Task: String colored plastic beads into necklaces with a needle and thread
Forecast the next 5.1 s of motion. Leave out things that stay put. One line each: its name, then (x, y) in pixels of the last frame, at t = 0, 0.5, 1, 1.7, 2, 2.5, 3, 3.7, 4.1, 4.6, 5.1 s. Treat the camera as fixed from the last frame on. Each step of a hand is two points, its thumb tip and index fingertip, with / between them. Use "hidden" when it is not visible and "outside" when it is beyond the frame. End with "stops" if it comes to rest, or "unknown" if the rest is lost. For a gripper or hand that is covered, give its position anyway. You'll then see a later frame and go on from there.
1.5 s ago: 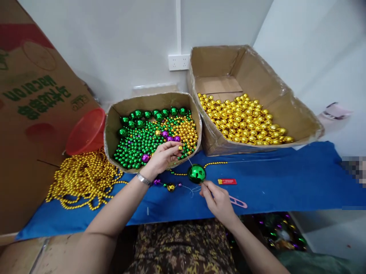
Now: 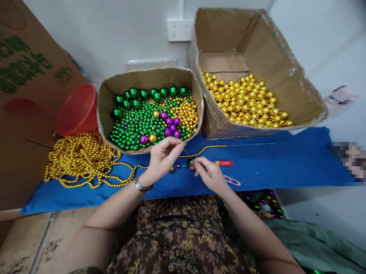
large green bead: (190, 163) hidden hidden (165, 175) stops
long needle with thread: (188, 154) (215, 141) (248, 127) (187, 151) (176, 159) (177, 160) (179, 161) (185, 163) (182, 149) stops
large purple bead: (144, 140) (144, 140) (144, 140) (147, 137) (152, 139) (157, 141) (164, 147) (178, 157) (191, 158) stops
partly strung bead necklace: (173, 167) (161, 165) (142, 163) (150, 168) stops
left hand: (182, 145)/(183, 146) (198, 173)/(196, 172) (178, 169)/(178, 160) (146, 132)/(148, 130) (147, 132)/(152, 132) (152, 136)/(154, 137) (163, 146)/(161, 142) (172, 154)/(172, 149) (163, 138)/(164, 137) (165, 142)/(169, 138) (168, 131)/(170, 129)
right hand: (195, 163)/(191, 165) (234, 153)/(229, 153) (243, 148)/(238, 149) (199, 168)/(195, 166) (191, 171)/(187, 170) (190, 172)/(186, 170) (190, 170)/(185, 168) (191, 169)/(187, 167) (198, 166)/(195, 166) stops

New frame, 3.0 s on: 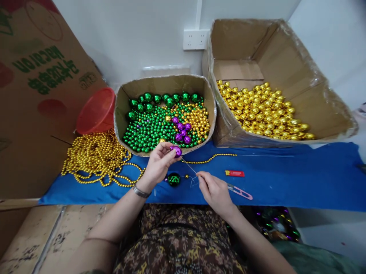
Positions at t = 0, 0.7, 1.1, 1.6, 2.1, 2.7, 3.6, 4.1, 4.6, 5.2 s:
long needle with thread: (189, 167) (196, 169) (193, 155) (196, 154) (194, 154) (193, 157) (188, 153) (187, 156) (186, 156) (188, 152)
large purple bead: (177, 152) (190, 163) (203, 165) (206, 164) (205, 164) (202, 165) (201, 166) (199, 167) (198, 168) (200, 165)
small green bead: hidden hidden hidden hidden (181, 137) (179, 141) (192, 158) (190, 159) (190, 160) (191, 156)
medium gold bead: (162, 142) (162, 142) hidden hidden hidden hidden (165, 141) (176, 142) (177, 142) (168, 139)
left hand: (176, 151)/(173, 147) (184, 160)/(184, 155) (174, 143)/(176, 141) (175, 146)/(179, 142) (180, 136)/(183, 134) (178, 138)/(180, 138) (168, 142)/(169, 139) (173, 139)/(173, 137) (175, 140)/(174, 137) (173, 141)/(171, 133)
right hand: (200, 178)/(196, 175) (201, 176)/(197, 174) (209, 174)/(206, 173) (212, 173)/(209, 172) (211, 173)/(207, 172) (209, 173)/(205, 172) (207, 174)/(204, 173) (206, 175)/(202, 174) (206, 175)/(202, 174) (207, 173)/(204, 171)

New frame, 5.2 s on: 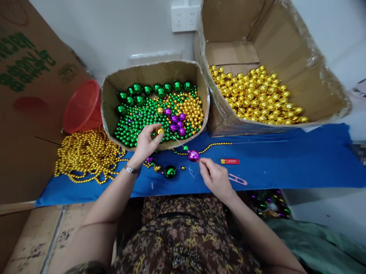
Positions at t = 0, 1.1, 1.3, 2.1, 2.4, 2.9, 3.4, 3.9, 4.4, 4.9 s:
long needle with thread: (181, 144) (192, 154) (188, 157) (190, 158) (189, 160) (186, 159) (185, 163) (182, 164) (182, 165) (184, 163)
large purple bead: (193, 156) (160, 142) (163, 147) (166, 156) (169, 155) (171, 148) (170, 151) (169, 152) (169, 154) (174, 153)
small green bead: (185, 148) hidden hidden hidden hidden hidden hidden hidden hidden (158, 140)
medium gold bead: (160, 132) (167, 139) hidden hidden hidden hidden hidden hidden hidden hidden
left hand: (165, 133)/(163, 125) (152, 122)/(161, 128) (162, 129)/(168, 134) (172, 143)/(176, 147) (175, 141)/(176, 145) (165, 132)/(170, 138) (161, 133)/(169, 138) (154, 136)/(164, 138) (153, 140)/(161, 140) (153, 136)/(166, 137)
right hand: (202, 163)/(198, 162) (208, 167)/(203, 166) (205, 168)/(199, 165) (213, 164)/(206, 162) (212, 164)/(204, 162) (197, 169)/(192, 166) (196, 171)/(191, 168) (193, 174)/(188, 173) (192, 176)/(187, 173) (192, 172)/(188, 171)

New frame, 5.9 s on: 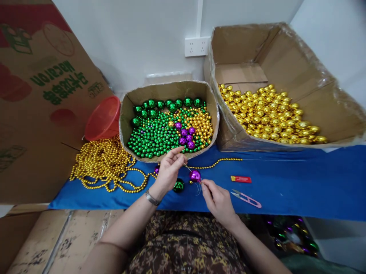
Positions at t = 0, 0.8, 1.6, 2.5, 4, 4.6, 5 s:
long needle with thread: (188, 168) (187, 159) (194, 169) (195, 171) (182, 154) (180, 156) (193, 167)
large purple bead: (195, 177) (198, 174) (197, 173) (198, 175) (202, 176) stops
small green bead: (181, 159) (192, 166) (192, 165) (192, 168) (197, 171) stops
medium gold bead: hidden (176, 147) (185, 156) (185, 160) (190, 162) (186, 162) (188, 164)
small purple bead: hidden hidden hidden hidden (162, 134) (175, 149) (180, 155)
left hand: (180, 154)/(182, 147) (173, 141)/(177, 143) (180, 150)/(185, 147) (179, 156)/(187, 152) (161, 133)/(163, 130) (175, 148)/(174, 146) (183, 157)/(180, 152)
right hand: (205, 185)/(200, 183) (206, 183)/(203, 182) (206, 183)/(202, 181) (205, 183)/(202, 183) (208, 181)/(204, 170) (208, 181)/(203, 170) (210, 181)/(206, 171)

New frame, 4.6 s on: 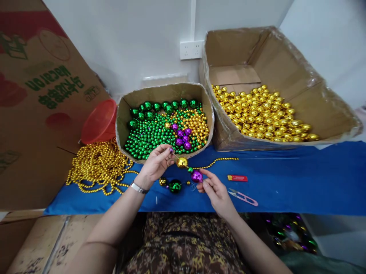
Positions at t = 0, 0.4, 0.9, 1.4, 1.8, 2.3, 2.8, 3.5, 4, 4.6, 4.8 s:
large green bead: (176, 186) (176, 186) (176, 186) (176, 186) (176, 186) (176, 186) (152, 184) (155, 188) stops
long needle with thread: (177, 157) (190, 168) (194, 172) (205, 163) (202, 161) (275, 155) (329, 150) (215, 154) (197, 158) (187, 165) (189, 167)
large purple bead: (197, 177) (199, 176) (203, 184) (198, 181) (197, 184) hidden hidden (171, 185) stops
small green bead: (190, 170) (193, 171) hidden hidden hidden hidden hidden (179, 182) stops
medium gold bead: (182, 163) (185, 165) (196, 178) (203, 179) (202, 180) (204, 186) (195, 182) (185, 179) stops
small purple bead: (171, 150) (175, 156) hidden hidden hidden (209, 184) (188, 177) (192, 176) stops
large green bead: hidden hidden hidden hidden (157, 108) (157, 108) (157, 108) (167, 104) (175, 136) (173, 148) (175, 150)
partly strung bead necklace: (162, 182) (162, 182) (162, 182) (162, 182) (162, 182) (162, 182) (145, 179) (149, 174) stops
left hand: (171, 150)/(170, 148) (179, 158)/(176, 153) (194, 170)/(193, 171) (207, 151)/(203, 152) (212, 187)/(213, 178) (209, 188)/(208, 183) (190, 187)/(190, 172) (175, 110)/(171, 103) (167, 131)/(174, 129) (172, 146)/(172, 139) (171, 148)/(171, 141)
right hand: (204, 181)/(199, 170) (206, 181)/(202, 171) (210, 188)/(204, 175) (209, 172)/(203, 171) (209, 172)/(204, 173) (270, 164)/(264, 166) (315, 159)/(307, 161) (224, 170)/(217, 167) (209, 174)/(202, 171) (201, 182)/(195, 177) (202, 182)/(195, 177)

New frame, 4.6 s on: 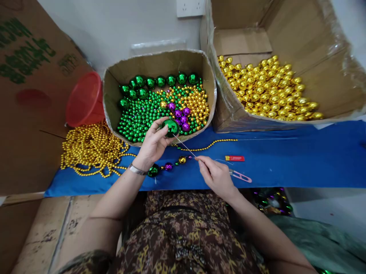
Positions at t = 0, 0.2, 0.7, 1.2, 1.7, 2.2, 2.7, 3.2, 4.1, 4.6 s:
long needle with thread: (185, 147) (187, 148) (193, 153) (181, 143) (195, 138) (197, 138) (193, 141) (190, 146) (197, 138) (220, 128)
large green bead: (170, 128) (172, 130) (181, 141) (191, 153) (206, 151) (207, 150) (204, 151) (201, 154) (209, 156) (203, 155)
small gold bead: hidden hidden hidden hidden hidden (189, 128) (184, 132) (185, 141) (201, 149) (211, 154)
left hand: (168, 126)/(168, 119) (168, 128)/(168, 120) (182, 143)/(177, 127) (184, 151)/(182, 133) (199, 120)/(201, 122) (188, 126)/(189, 125) (183, 131)/(186, 128) (188, 142)/(190, 136) (187, 124)/(186, 122) (181, 125)/(181, 120)
right hand: (200, 163)/(194, 159) (201, 163)/(194, 158) (202, 163)/(195, 160) (201, 163)/(196, 162) (213, 161)/(208, 161) (215, 160)/(211, 160) (213, 162)/(208, 160) (212, 162)/(207, 160) (213, 152)/(206, 147) (226, 149)/(216, 143)

